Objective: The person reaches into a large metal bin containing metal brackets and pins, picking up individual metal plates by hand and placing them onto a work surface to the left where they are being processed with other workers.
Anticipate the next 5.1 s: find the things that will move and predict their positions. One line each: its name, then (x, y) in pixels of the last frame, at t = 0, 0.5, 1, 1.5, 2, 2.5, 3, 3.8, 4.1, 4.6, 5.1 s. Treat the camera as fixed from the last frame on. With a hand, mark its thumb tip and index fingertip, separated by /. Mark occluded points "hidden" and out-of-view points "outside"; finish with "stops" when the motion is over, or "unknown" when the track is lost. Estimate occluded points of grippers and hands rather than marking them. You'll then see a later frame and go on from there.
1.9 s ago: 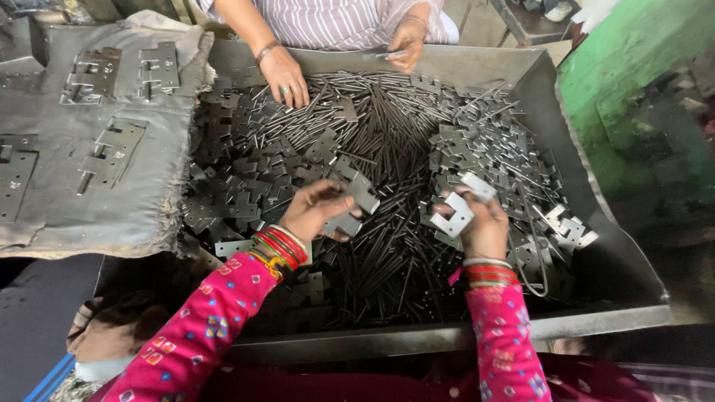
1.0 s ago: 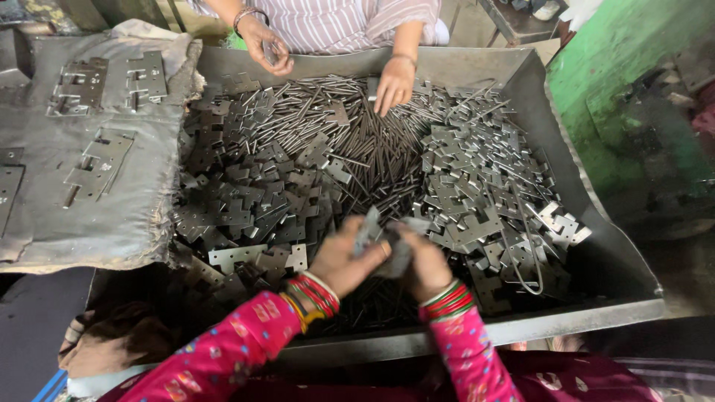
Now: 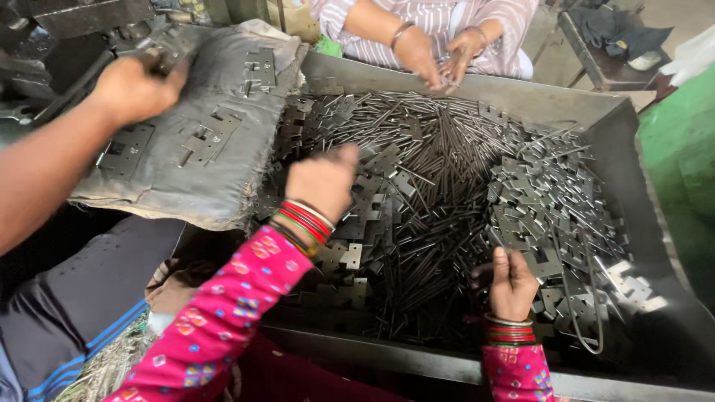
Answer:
notched steel hinge plate: (360, 156) (194, 119) (186, 125) (176, 132) (176, 132) hidden hidden hidden hidden hidden hidden
notched steel hinge plate: (366, 160) (203, 123) (196, 129) (187, 135) (187, 135) hidden hidden hidden hidden hidden hidden
notched steel hinge plate: hidden (474, 251) (525, 281) (485, 232) (546, 246) (465, 274) (447, 260) (339, 123) (226, 110) (219, 139) (219, 139)
notched steel hinge plate: hidden hidden hidden (407, 223) (410, 223) (404, 209) (433, 248) (332, 124) (219, 110) (207, 135) (207, 135)
notched steel hinge plate: hidden hidden hidden hidden hidden hidden hidden hidden (498, 267) (543, 277) (428, 261)
thin steel hinge pin: hidden hidden hidden hidden (500, 243) (461, 257) hidden hidden hidden hidden hidden
left hand: (337, 176)/(344, 159) (192, 121)/(174, 113) (356, 245)/(357, 240) (388, 208)/(385, 189) (400, 229)/(393, 223) (397, 209)/(400, 197) (415, 257)/(423, 236) (309, 151)/(314, 142) (213, 130)/(208, 111) (355, 252)/(353, 247) (361, 225)/(362, 224)
right hand: (499, 251)/(491, 254) (484, 253)/(485, 249) (541, 261)/(525, 250) (469, 230)/(479, 229) (528, 237)/(526, 236) (473, 253)/(457, 242) (448, 269)/(447, 253) (488, 271)/(509, 268) (488, 271)/(505, 268) (601, 273)/(559, 264) (418, 260)/(429, 253)

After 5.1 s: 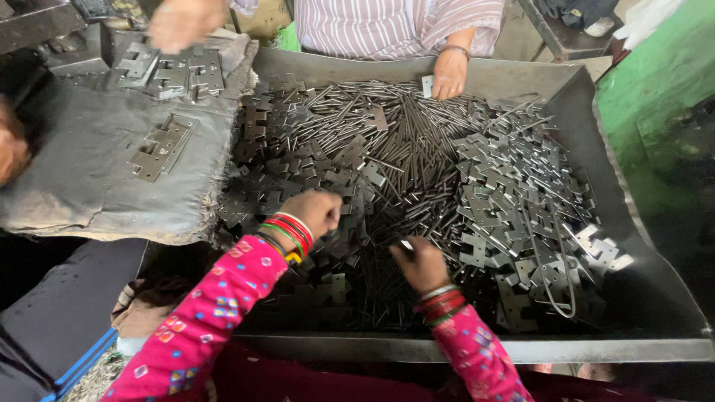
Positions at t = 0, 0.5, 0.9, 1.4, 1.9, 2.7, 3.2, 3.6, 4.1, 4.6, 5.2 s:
notched steel hinge plate: (404, 248) (429, 238) (454, 227) (416, 258) (310, 158) (168, 152) stops
notched steel hinge plate: (334, 212) (365, 197) (365, 195) (373, 219) (303, 156) (155, 150) stops
notched steel hinge plate: hidden hidden hidden hidden hidden (488, 243) (498, 253) (404, 260) (409, 266) (471, 276) (429, 262)
notched steel hinge plate: hidden hidden hidden hidden hidden hidden hidden hidden (360, 261) (377, 262) (374, 267)
left hand: (332, 220)/(333, 219) (346, 202)/(356, 188) (357, 198)/(351, 194) (377, 222)/(376, 203) (304, 181)/(303, 164) (337, 219)/(329, 207) (354, 269)/(352, 270) (348, 260)/(350, 257) (358, 216)/(358, 203) (367, 245)/(363, 236) (389, 241)/(382, 221)
right hand: (393, 248)/(404, 240) (376, 243)/(376, 233) (438, 223)/(440, 219) (431, 237)/(422, 230) (457, 239)/(472, 230) (474, 237)/(479, 234) (516, 241)/(488, 232) (411, 276)/(407, 256) (399, 272)/(406, 260) (483, 244)/(472, 246) (438, 247)/(420, 239)

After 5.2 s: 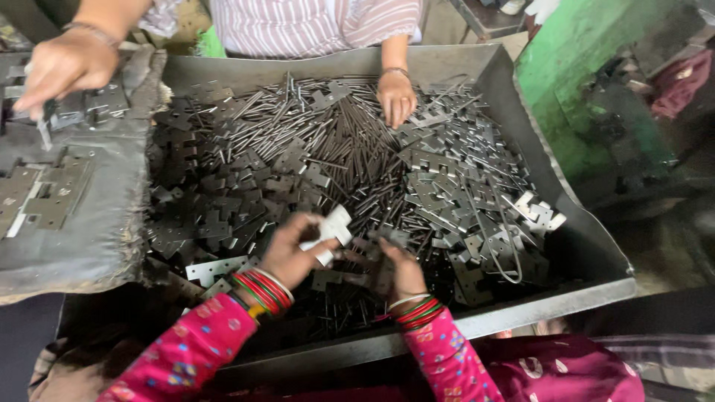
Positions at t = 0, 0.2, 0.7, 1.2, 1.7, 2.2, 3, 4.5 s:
notched steel hinge plate: (382, 255) (366, 246) (325, 196) (11, 146) (18, 197) stops
notched steel hinge plate: (330, 232) (345, 252) (309, 211) outside (9, 195) stops
notched steel hinge plate: (338, 277) (338, 277) (338, 277) (338, 277) (338, 277) (328, 248) (333, 245) (342, 217)
notched steel hinge plate: hidden hidden hidden hidden (443, 242) (426, 246) (367, 259) (351, 210)
left hand: (336, 243)/(328, 223) (351, 268)/(347, 244) (308, 218)/(314, 196) outside (206, 167)/(191, 168) (336, 276)/(323, 255) (325, 266)/(314, 243) (334, 234)/(333, 214)
right hand: (386, 240)/(370, 234) (362, 251)/(358, 241) (448, 248)/(464, 236) (447, 249)/(463, 238) (431, 246)/(458, 253) (450, 251)/(451, 244) (366, 274)/(378, 261) (454, 272)/(473, 267)

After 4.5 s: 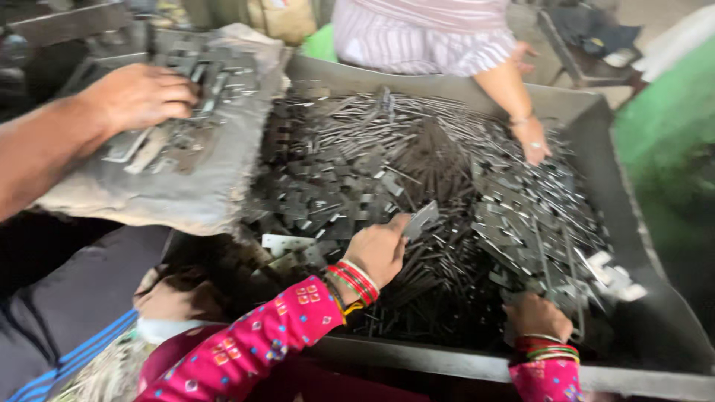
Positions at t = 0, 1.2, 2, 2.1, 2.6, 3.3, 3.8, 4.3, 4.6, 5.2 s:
notched steel hinge plate: (416, 223) (122, 112) (85, 136) (85, 136) (85, 136) hidden hidden hidden hidden hidden
notched steel hinge plate: (425, 219) (132, 112) (99, 138) (99, 138) (99, 138) hidden hidden hidden hidden hidden
notched steel hinge plate: hidden hidden (503, 282) (526, 283) (402, 278) (516, 270) (417, 270) (253, 110) (126, 110) hidden
notched steel hinge plate: hidden hidden hidden (346, 198) (355, 232) (362, 200) (407, 266) (245, 108) (117, 107) hidden
left hand: (403, 238)/(405, 219) (107, 121)/(106, 101) (351, 212)/(346, 198) (346, 230)/(339, 222) (357, 234)/(349, 225) (364, 187)/(367, 190) (407, 288)/(407, 259) (230, 144)/(230, 123) (96, 106)/(94, 100) (141, 84)/(130, 62)
right hand: (503, 309)/(525, 309) (483, 305)/(503, 299) (518, 290)/(508, 271) (540, 291)/(526, 263) (388, 287)/(403, 272) (499, 259)/(492, 259) (430, 264)/(426, 255) (493, 258)/(508, 241) (499, 253)/(513, 240) (495, 250)/(507, 238)

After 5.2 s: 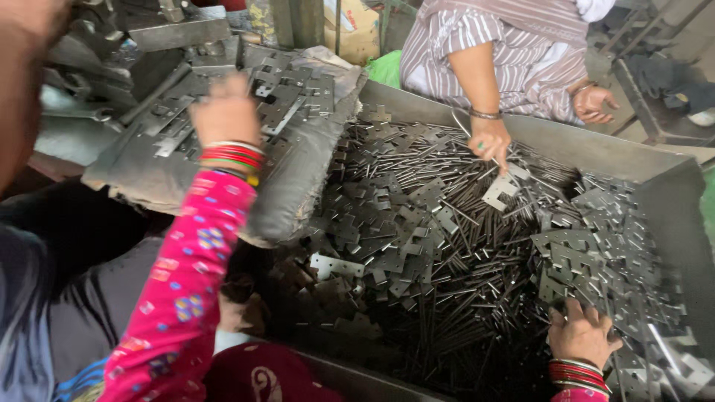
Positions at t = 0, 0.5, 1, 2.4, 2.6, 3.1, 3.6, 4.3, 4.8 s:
notched steel hinge plate: (555, 290) (585, 352) (459, 313) (467, 308) (460, 300) (457, 287) (463, 264) (289, 167) (257, 163)
notched steel hinge plate: hidden hidden (389, 240) (459, 299) (453, 290) (451, 277) (455, 255) (272, 155) (238, 155)
long U-shaped metal tongs: (626, 341) (626, 341) (626, 341) (626, 341) (626, 341) (625, 328) (475, 365) (443, 353) (443, 353)
left hand: (240, 101)/(236, 81) (382, 261)/(379, 259) (384, 254)/(383, 244) (457, 306)/(463, 290) (452, 301)/(456, 283) (452, 287)/(461, 270) (456, 270)/(458, 248) (288, 189)/(267, 164) (242, 186)/(218, 164)
right hand: (554, 313)/(570, 303) (636, 354)/(620, 343) (447, 315)/(456, 306) (453, 370)/(460, 355) (473, 374)/(481, 364) (596, 334)/(643, 337) (494, 393)/(506, 360) (415, 394)/(438, 356) (371, 229)/(330, 216)

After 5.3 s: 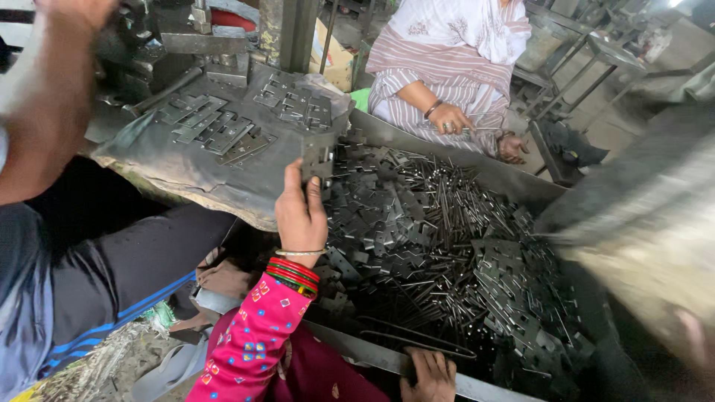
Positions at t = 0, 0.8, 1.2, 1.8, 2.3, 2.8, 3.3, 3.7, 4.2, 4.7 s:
notched steel hinge plate: (325, 160) (251, 152) (260, 164) (260, 164) (260, 164) (260, 164) hidden hidden hidden hidden
notched steel hinge plate: (313, 157) (240, 149) (249, 158) (249, 158) (249, 158) (249, 158) hidden hidden hidden hidden
notched steel hinge plate: hidden hidden hidden hidden (367, 227) (357, 183) (356, 199) (387, 223) (388, 240) (396, 234)
long U-shaped metal tongs: (416, 337) (416, 337) (416, 337) (394, 338) (440, 290) (388, 215) (390, 285) (424, 308) (515, 326) (529, 302)
left hand: (312, 177)/(303, 158) (276, 157)/(269, 144) (374, 242)/(373, 229) (355, 277)/(352, 273) (363, 238)/(365, 232) (361, 181)/(360, 176) (369, 200)/(364, 184) (375, 227)/(374, 200) (379, 247)/(385, 230) (385, 244)/(389, 230)
right hand: (406, 383)/(408, 347) (404, 362)/(405, 346) (389, 385)/(400, 348) (429, 356)/(435, 341) (470, 330)/(459, 322) (391, 230)/(404, 208) (419, 328)/(425, 293) (454, 359)/(463, 321) (510, 348)/(531, 343) (528, 313)/(537, 317)

